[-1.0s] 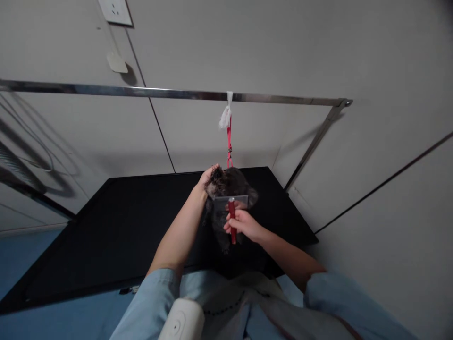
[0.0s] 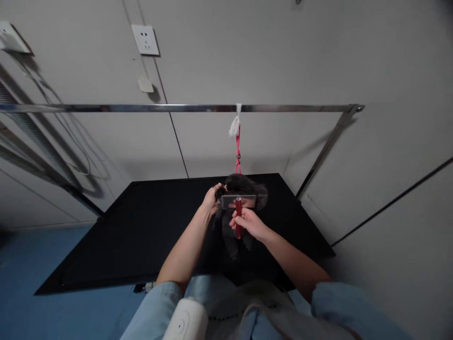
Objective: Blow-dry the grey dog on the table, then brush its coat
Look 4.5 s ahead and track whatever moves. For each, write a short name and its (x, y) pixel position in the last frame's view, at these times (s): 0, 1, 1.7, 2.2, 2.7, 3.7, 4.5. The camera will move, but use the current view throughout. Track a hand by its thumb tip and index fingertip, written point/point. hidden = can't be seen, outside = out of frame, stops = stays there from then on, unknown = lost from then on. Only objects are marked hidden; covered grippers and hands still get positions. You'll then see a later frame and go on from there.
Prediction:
red-handled slicker brush: (239, 209) (229, 251) (220, 280) (233, 262) (236, 264) (259, 238) (266, 235)
small grey dog: (239, 200) (241, 213) hidden hidden (248, 217) (249, 207) (248, 208)
left hand: (224, 185)/(225, 191) (223, 211)/(223, 216) unknown
right hand: (233, 230)/(234, 228) (225, 267)/(225, 268) (223, 273)/(222, 277) (231, 266)/(231, 270) (234, 273)/(233, 276) (270, 239)/(268, 237) (277, 236)/(277, 235)

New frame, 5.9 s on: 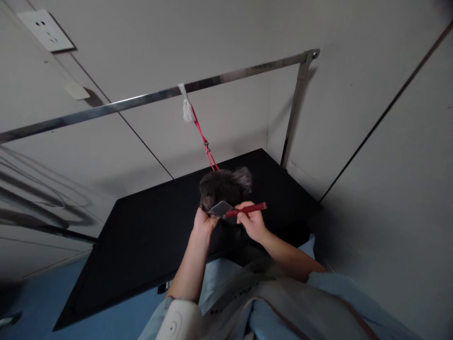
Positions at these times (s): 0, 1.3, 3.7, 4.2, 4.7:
red-handled slicker brush: (229, 212) (230, 232) (225, 240) (222, 247) (224, 235)
small grey dog: (222, 190) (224, 193) hidden (231, 203) (230, 199)
right hand: (245, 206)/(246, 204) (249, 233)/(241, 232) (221, 252)/(219, 256) (220, 260)/(218, 267) (221, 258)/(218, 264)

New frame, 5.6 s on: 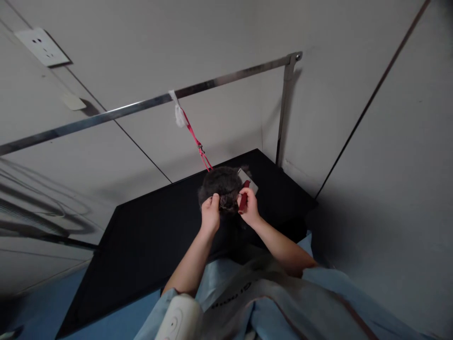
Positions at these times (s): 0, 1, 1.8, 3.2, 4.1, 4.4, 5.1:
red-handled slicker brush: (246, 187) (265, 193) (246, 174) (242, 190) (217, 245) (217, 229) (218, 229)
small grey dog: (224, 189) (222, 197) (215, 197) (214, 200) (206, 195) stops
left hand: (217, 193)/(220, 203) (240, 174)/(236, 182) (232, 166)/(226, 173) (230, 158)/(226, 166) (209, 155)/(206, 165) stops
right hand: (236, 197)/(239, 195) (261, 194)/(262, 195) (255, 173)/(255, 173) (249, 184)/(251, 183) (216, 246)/(217, 246) (216, 235)/(218, 233) (215, 238)/(217, 237)

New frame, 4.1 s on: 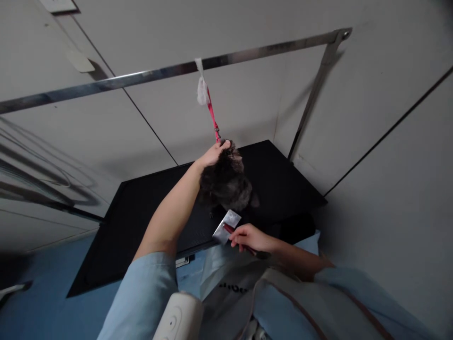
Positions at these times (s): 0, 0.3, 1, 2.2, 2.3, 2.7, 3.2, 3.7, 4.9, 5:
red-handled slicker brush: (231, 231) (231, 216) (232, 216) (239, 193) (234, 218) (247, 211) (257, 198) (285, 183) (279, 192) (297, 185)
small grey dog: (226, 181) (224, 182) (224, 181) (218, 187) (222, 188) (228, 192) (236, 198) (236, 200) (241, 200) (242, 199)
left hand: (233, 138)/(227, 149) (232, 140)/(226, 151) (231, 141)/(229, 152) (243, 155)/(237, 165) (244, 154)/(238, 166) (260, 168)/(251, 178) (268, 173)/(255, 179) (268, 171)/(260, 177) (277, 171)/(268, 176) (275, 171)/(267, 176)
right hand: (231, 233)/(230, 232) (231, 222)/(232, 220) (230, 224)/(231, 224) (238, 219)/(236, 215) (237, 224)/(236, 220) (247, 220)/(245, 218) (267, 214)/(261, 213) (295, 192)/(288, 192) (303, 192)/(300, 196) (312, 187)/(307, 191)

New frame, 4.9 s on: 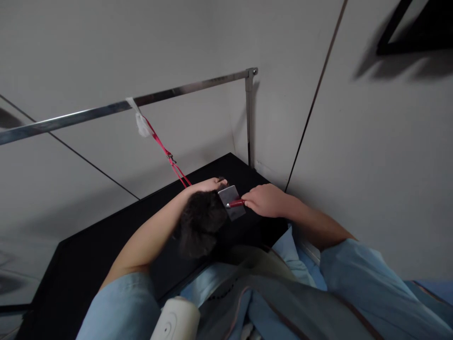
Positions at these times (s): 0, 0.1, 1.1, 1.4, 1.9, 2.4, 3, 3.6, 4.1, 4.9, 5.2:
red-handled slicker brush: (234, 203) (248, 192) (229, 203) (214, 228) (192, 265) (188, 245) (192, 230) (199, 228) (231, 181) (189, 218) (189, 208)
small grey dog: (202, 220) (204, 219) (194, 227) (181, 236) (171, 237) (165, 226) (167, 225) (179, 225) (177, 228) (174, 232) (172, 232)
left hand: (230, 184)/(224, 190) (229, 185)/(223, 190) (224, 191)/(213, 199) (211, 195)/(204, 203) (185, 201)/(182, 210) (177, 196)/(176, 204) (180, 190)/(180, 200) (193, 186)/(191, 196) unknown
right hand: (251, 198)/(252, 201) (258, 191)/(258, 195) (249, 203)/(244, 206) (225, 240)/(223, 242) (198, 273)/(198, 270) (188, 259)/(192, 260) (199, 246)/(198, 244) (211, 230)/(212, 225) (229, 195)/(230, 191) (203, 214)/(203, 210) (198, 209)/(199, 205)

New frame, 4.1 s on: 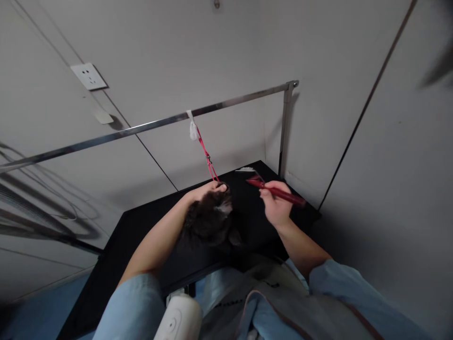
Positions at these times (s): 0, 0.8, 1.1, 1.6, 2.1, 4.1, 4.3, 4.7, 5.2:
red-handled slicker brush: (259, 183) (220, 209) (221, 200) (223, 224) (209, 225) (210, 242) (212, 225) (214, 236) (220, 256)
small grey dog: (208, 216) (205, 219) (204, 218) (202, 215) (198, 209) (208, 202) (207, 203) (206, 206) (211, 205)
right hand: (255, 195)/(257, 192) (231, 207)/(232, 205) (227, 202)/(228, 199) (243, 248)/(227, 233) (210, 244)/(212, 245) (213, 250)/(210, 253) (213, 239)/(211, 242) (212, 241)/(211, 242) (219, 261)/(217, 265)

